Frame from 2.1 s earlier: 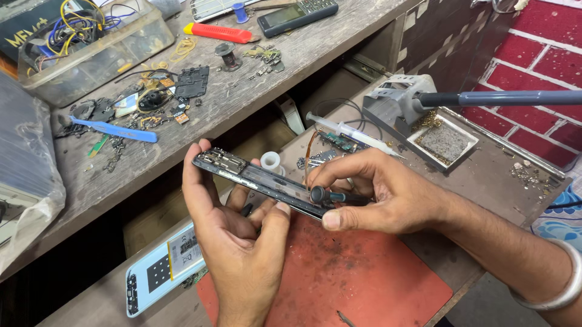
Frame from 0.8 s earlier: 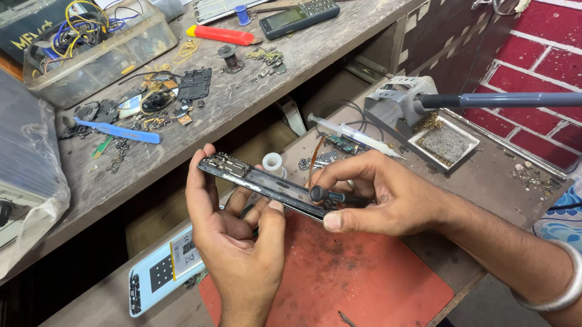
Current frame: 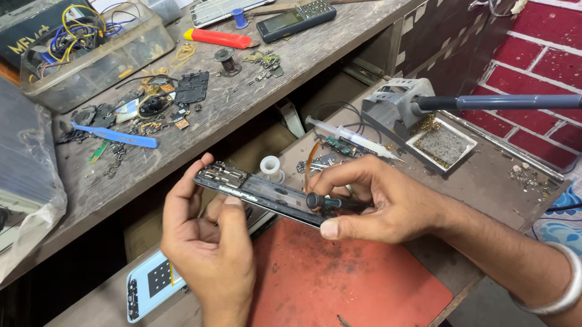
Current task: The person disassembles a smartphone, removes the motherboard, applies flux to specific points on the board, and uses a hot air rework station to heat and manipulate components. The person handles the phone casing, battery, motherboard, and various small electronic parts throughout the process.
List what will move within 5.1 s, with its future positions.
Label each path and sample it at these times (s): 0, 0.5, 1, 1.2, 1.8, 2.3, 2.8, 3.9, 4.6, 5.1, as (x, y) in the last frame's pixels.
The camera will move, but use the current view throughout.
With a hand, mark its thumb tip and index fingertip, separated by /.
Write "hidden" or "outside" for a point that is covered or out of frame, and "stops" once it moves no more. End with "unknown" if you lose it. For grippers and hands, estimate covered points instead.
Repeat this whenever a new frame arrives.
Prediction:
black phone midframe: (267, 195) (267, 197) (266, 185) (264, 179) (265, 170) (268, 161) (273, 148) (274, 153) (266, 148) (272, 148)
silver-backed phone display panel: (262, 206) (261, 209) (263, 212) (262, 205) (265, 197) (262, 200) (260, 199) (268, 201) (250, 193) (253, 198)
black and teal precision screwdriver: (333, 203) (334, 204) (333, 197) (337, 189) (332, 165) (335, 155) hidden (359, 148) (351, 156) (355, 155)
left hand: (228, 197)/(201, 160) (215, 194)/(206, 165) (219, 190)/(198, 154) (219, 192)/(214, 157) (215, 197)/(214, 160) (246, 206)/(209, 159) (240, 208)/(202, 157) (263, 191)/(209, 162) (311, 194)/(273, 170) (281, 192)/(272, 187)
right hand: (327, 234)/(317, 216) (329, 236)/(316, 215) (329, 226)/(316, 207) (333, 210)/(311, 183) (336, 176)/(317, 164) (343, 162)/(318, 173) (353, 139)/(321, 147) (333, 159)/(327, 154) (329, 177)/(318, 153) (333, 168)/(327, 152)

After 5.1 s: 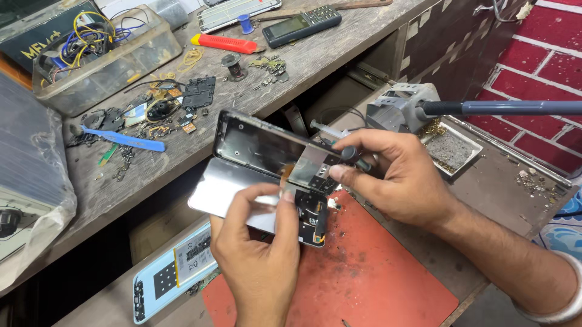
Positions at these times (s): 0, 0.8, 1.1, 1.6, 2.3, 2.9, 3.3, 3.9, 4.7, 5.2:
black phone midframe: (276, 153) (311, 126) (304, 127) (292, 138) (292, 139) (291, 139) (290, 144) (281, 177) (303, 207) (307, 228)
silver-backed phone display panel: (258, 203) (253, 200) (248, 205) (173, 262) (192, 266) (196, 300) (171, 312) stops
phone motherboard: hidden hidden hidden hidden hidden hidden hidden (243, 153) (288, 169) (292, 183)
black and teal precision screwdriver: (358, 161) (378, 152) (370, 153) (365, 154) (364, 154) (364, 153) (367, 161) (376, 230) (354, 192) (356, 203)
left hand: (285, 197)/(276, 191) (258, 200)/(173, 172) (239, 189)/(186, 161) (168, 234)/(175, 207) (194, 242)/(199, 227) (190, 284)/(194, 272) (223, 218)/(217, 201) (262, 186)/(272, 174) (282, 205)/(253, 147) (285, 208)/(267, 165)
right hand: (337, 174)/(331, 157) (347, 160)/(351, 163) (342, 159)/(351, 163) (345, 158)/(340, 150) (345, 160)/(340, 154) (344, 157)/(341, 153) (342, 163)/(343, 153) (324, 212)/(326, 177) (324, 198)/(318, 156) (318, 207)/(309, 154)

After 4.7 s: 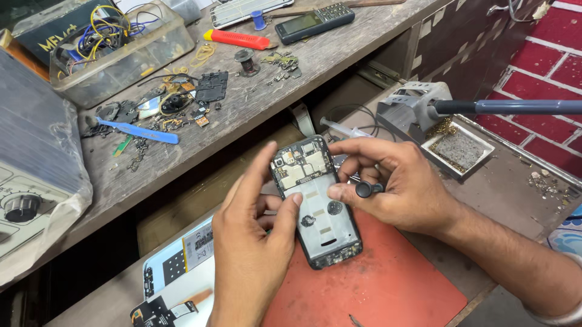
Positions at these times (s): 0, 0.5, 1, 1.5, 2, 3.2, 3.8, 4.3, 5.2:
black phone midframe: (316, 202) (319, 222) (321, 228) (320, 231) (321, 223) (319, 224) (321, 222) (323, 222) (316, 223)
phone motherboard: (302, 163) (306, 177) (307, 182) (310, 183) (308, 178) (304, 179) (305, 179) (306, 180) (297, 183)
black and teal precision screwdriver: (366, 189) (369, 199) (360, 215) (364, 210) (409, 127) (372, 138) (371, 135) (369, 139) (362, 140)
left hand: (295, 199)/(268, 141) (297, 202)/(281, 159) (301, 208)/(285, 161) (299, 208)/(286, 164) (303, 209)/(284, 163) (299, 205)/(281, 165) (301, 206)/(281, 162) (304, 208)/(288, 161) (300, 209)/(286, 166)
right hand: (337, 194)/(331, 152) (331, 202)/(323, 149) (334, 201)/(325, 167) (333, 205)/(325, 151) (388, 134)/(364, 140) (354, 158)/(354, 142) (358, 145)/(354, 142) (358, 146)/(353, 142) (353, 141)/(340, 145)

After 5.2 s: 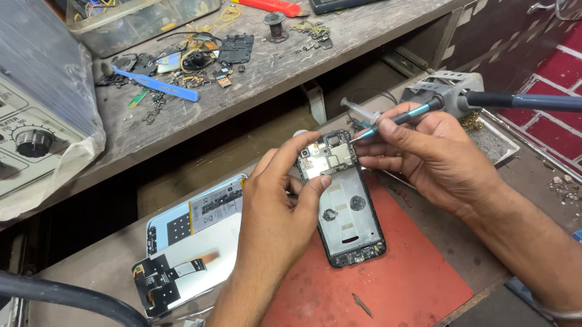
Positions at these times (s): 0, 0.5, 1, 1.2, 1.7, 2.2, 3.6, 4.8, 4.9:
black phone midframe: (341, 199) (346, 199) (345, 200) (346, 198) (357, 213) (297, 146) (319, 189) stops
phone motherboard: (326, 155) (329, 154) (335, 149) (333, 146) (349, 151) (378, 116) (367, 130) (358, 143) (359, 142)
black and teal precision screwdriver: (400, 119) (398, 119) (402, 117) (419, 112) (410, 150) (457, 127) (460, 123) (439, 131) (440, 129)
left hand: (325, 182)/(318, 136) (324, 177)/(312, 133) (331, 172)/(315, 128) (331, 166)/(314, 127) (352, 183)/(327, 126) (267, 141)/(243, 115) (297, 159)/(279, 123) (301, 169)/(286, 142) (301, 168)/(287, 141)
right hand: (390, 119)/(374, 122) (385, 122)/(374, 122) (394, 114)/(376, 126) (423, 100)/(409, 109) (375, 158)/(361, 142) (398, 126)/(392, 111) (400, 123)/(384, 115) (387, 133)/(376, 124) (389, 133)/(379, 127)

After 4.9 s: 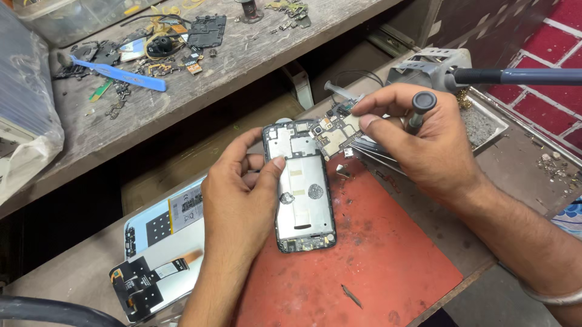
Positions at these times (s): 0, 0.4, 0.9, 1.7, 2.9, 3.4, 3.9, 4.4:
black phone midframe: (299, 186) (284, 185) (281, 176) (185, 213) (199, 254) (191, 261) (180, 272) (175, 282)
silver-backed phone display panel: (166, 271) (166, 271) (166, 271) (166, 271) (166, 271) (206, 275) (207, 271) (204, 279)
phone motherboard: (336, 132) (336, 129) (335, 125) (339, 117) stops
black and teal precision screwdriver: (417, 114) (417, 115) (423, 111) (428, 105) stops
light blue phone back cover with battery: (166, 222) (166, 222) (166, 222) (166, 222) (221, 180) (214, 186) (191, 201) (186, 212)
white and green toothbrush: (274, 182) (274, 182) (274, 182) (274, 182) (274, 182) (274, 182) (270, 184) (254, 185)
left hand: (278, 161)/(263, 133) (260, 149)/(250, 122) (258, 152)/(254, 118) (189, 245)/(184, 177) (239, 206)/(210, 159) (224, 192)/(208, 167) (226, 210)/(188, 168) (227, 244)/(182, 181)
right hand: (367, 121)/(356, 114) (365, 120)/(356, 111) (368, 119)/(360, 110) (375, 115)/(374, 89) (377, 118)/(377, 83) stops

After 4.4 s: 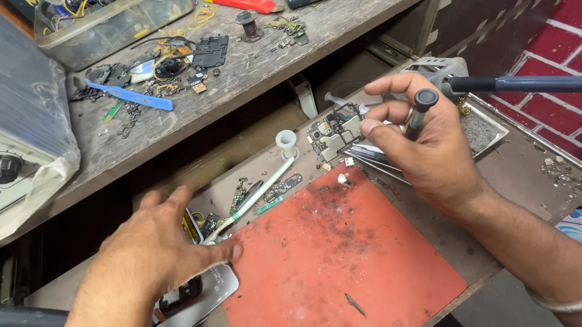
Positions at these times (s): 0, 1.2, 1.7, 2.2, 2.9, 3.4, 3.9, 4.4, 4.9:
black phone midframe: (180, 295) (139, 290) stops
phone motherboard: (335, 133) (322, 160) (321, 165) (325, 166) (330, 192) (329, 196) (329, 193) (325, 182) (326, 167)
black and teal precision screwdriver: (418, 115) (391, 129) (383, 128) (383, 130) (374, 145) (370, 151) (371, 146) (373, 137) (380, 128)
light blue phone back cover with battery: (189, 227) (156, 242) stops
white and green toothbrush: (255, 197) (208, 244) (208, 244) (208, 244) (208, 244) hidden hidden hidden hidden
left hand: (231, 255)/(186, 195) (297, 168)/(294, 152) (294, 171)/(296, 154) (304, 171)/(307, 146) (311, 191)/(317, 179) (309, 195)/(324, 180) (311, 194)/(318, 180) (286, 172)/(287, 167) (295, 179)/(288, 170)
right hand: (370, 127)/(370, 94) (354, 146)/(339, 134) (349, 149)/(336, 144) (348, 153)/(339, 146) (345, 172)/(335, 167) (343, 176)/(334, 174) (343, 173)/(336, 169) (346, 163)/(340, 157) (349, 153)/(342, 145)

